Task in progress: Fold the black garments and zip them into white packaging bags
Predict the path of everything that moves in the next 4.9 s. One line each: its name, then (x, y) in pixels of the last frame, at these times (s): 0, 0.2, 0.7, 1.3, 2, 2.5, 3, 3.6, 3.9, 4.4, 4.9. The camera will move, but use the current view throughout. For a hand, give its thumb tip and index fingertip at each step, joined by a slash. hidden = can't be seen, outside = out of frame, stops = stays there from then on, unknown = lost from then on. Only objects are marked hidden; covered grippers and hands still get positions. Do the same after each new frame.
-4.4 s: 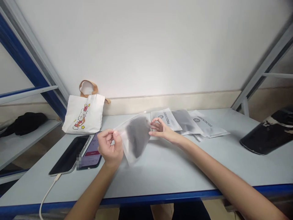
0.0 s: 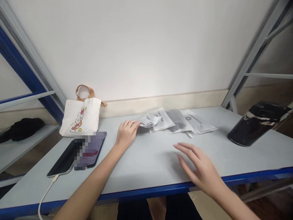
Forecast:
white translucent zip bag: (146, 121) (146, 129) (139, 123) (141, 122) (145, 119) (144, 124) (131, 127) (135, 124) stops
black garment: hidden hidden hidden hidden (147, 123) (144, 132) (150, 141) (159, 154) (149, 146) (147, 165) (155, 167)
left hand: (137, 127)/(140, 123) (140, 129)/(144, 126) (146, 133)/(147, 129) (147, 130)/(146, 129) (134, 126)/(136, 123) (144, 135)/(144, 127) unknown
right hand: (181, 157)/(175, 145) (159, 136)/(154, 130) (152, 133)/(149, 132) (157, 133)/(150, 131) (165, 119)/(165, 119) (158, 129)/(154, 127) (156, 126)/(153, 126) (163, 121)/(164, 111) (172, 141)/(169, 130) (182, 153)/(177, 155) (170, 145)/(165, 140)

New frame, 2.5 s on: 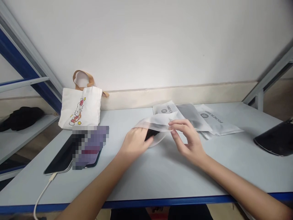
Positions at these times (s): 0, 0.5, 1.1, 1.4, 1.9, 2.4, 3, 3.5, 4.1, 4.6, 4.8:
white translucent zip bag: (157, 126) (138, 127) (145, 125) stops
black garment: (152, 131) (160, 143) (171, 160) (162, 154) (156, 173) (166, 175) (170, 167) (171, 176) (165, 173) (164, 173) (167, 176)
right hand: (173, 131)/(168, 129) (167, 124)/(164, 124) (178, 120)/(180, 107) (197, 154)/(193, 137) (201, 162)/(193, 163) (185, 150)/(178, 142) (178, 159)/(170, 137) (181, 173)/(172, 142) (171, 159)/(165, 137) (174, 155)/(167, 140) (175, 150)/(169, 137)

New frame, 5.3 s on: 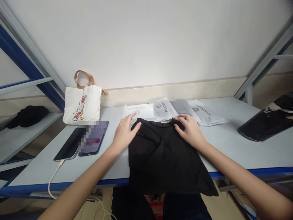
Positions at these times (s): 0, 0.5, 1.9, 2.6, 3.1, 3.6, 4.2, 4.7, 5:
white translucent zip bag: (138, 112) (138, 112) (138, 112) (138, 112) (138, 112) (138, 112) (138, 114) (134, 119) (141, 110)
black garment: (164, 156) (162, 156) (156, 140) (156, 138) (172, 136) (152, 155) (147, 162) (142, 144) (138, 132)
left hand: (141, 126)/(139, 116) (128, 126)/(129, 112) (133, 140)/(127, 127) (135, 133)/(126, 123) (198, 151)/(192, 127) (142, 174)/(168, 157) (154, 186)/(165, 170) (145, 150)/(152, 147) (136, 135)/(144, 129)
right hand: (177, 125)/(174, 121) (183, 124)/(180, 119) (180, 135)/(178, 127) (147, 157)/(153, 134) (149, 151)/(157, 133) unknown

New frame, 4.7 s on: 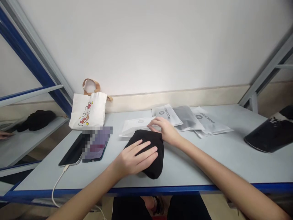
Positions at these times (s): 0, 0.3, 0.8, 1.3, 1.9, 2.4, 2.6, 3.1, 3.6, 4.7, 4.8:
white translucent zip bag: (139, 126) (145, 118) (144, 124) (143, 128) (140, 123) (155, 118) (158, 118) (153, 111) (152, 115) (150, 119) (134, 111)
black garment: (146, 152) (142, 139) (147, 133) (145, 133) (140, 127) (157, 117) (159, 117) (153, 110) (152, 112) hidden hidden
left hand: (149, 158)/(156, 155) (140, 142)/(148, 136) (144, 135)/(150, 127) (146, 132)/(150, 127) (141, 128)/(141, 121) (144, 128)/(143, 124) (146, 130)/(146, 126) (141, 126)/(143, 126) (144, 129)/(145, 131) (137, 126)/(141, 120) (128, 121)/(130, 114)
right hand: (151, 127)/(148, 128) (152, 127)/(148, 128) (151, 124)/(147, 125) (147, 133)/(142, 133) (155, 125)/(152, 126) (172, 107)/(174, 107) (173, 106)/(176, 106) (152, 127)/(147, 120) (153, 126)/(146, 126) (169, 111)/(170, 105) (170, 111)/(171, 104)

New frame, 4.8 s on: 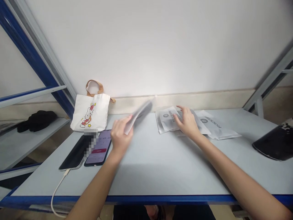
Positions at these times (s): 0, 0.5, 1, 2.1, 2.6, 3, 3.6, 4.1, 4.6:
white translucent zip bag: (140, 114) (124, 121) (126, 121) stops
white translucent zip bag: (170, 119) (170, 119) (168, 119) (162, 126) (165, 123) (160, 132) (166, 129) (154, 120) (156, 119)
black garment: hidden hidden hidden hidden (159, 120) (155, 132) (146, 135) (152, 139) (160, 142)
left hand: (132, 124)/(135, 118) (134, 131)/(134, 126) (146, 131)/(146, 122) (150, 129)/(151, 128) (142, 127)/(144, 122) (151, 134)/(151, 130) (145, 133)/(145, 128) (141, 130)/(143, 125) (141, 130)/(145, 122)
right hand: (175, 115)/(176, 107) (171, 134)/(160, 126) (162, 127)/(159, 127) (167, 132)/(159, 131) (180, 122)/(177, 119) (169, 131)/(166, 128) (161, 134)/(157, 133) (175, 128)/(166, 125) (166, 144)/(155, 128)

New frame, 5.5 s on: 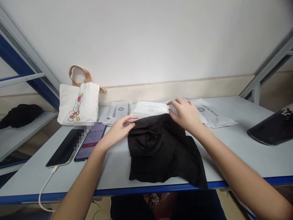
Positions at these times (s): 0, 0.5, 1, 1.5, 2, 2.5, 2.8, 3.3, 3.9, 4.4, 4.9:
black garment: (164, 150) (165, 151) (157, 149) (158, 150) (159, 148) (168, 149) (166, 148) (164, 144) (166, 149) (168, 152) (166, 153)
left hand: (133, 123)/(138, 117) (148, 135)/(154, 124) (117, 110)/(118, 107) (137, 132)/(134, 121) (116, 139)/(112, 129) (151, 131)/(152, 121) (138, 114)/(131, 105) (131, 116)/(125, 103) (125, 134)/(132, 128) (128, 138)/(138, 128) (136, 181)/(144, 161)
right hand: (171, 108)/(168, 107) (156, 129)/(154, 121) (150, 130)/(146, 119) (145, 145)/(143, 128) (174, 135)/(170, 125) (185, 122)/(184, 113) (182, 113)/(180, 113) (188, 108)/(188, 105) (189, 122)/(187, 123) (189, 134)/(187, 137) (203, 181)/(191, 160)

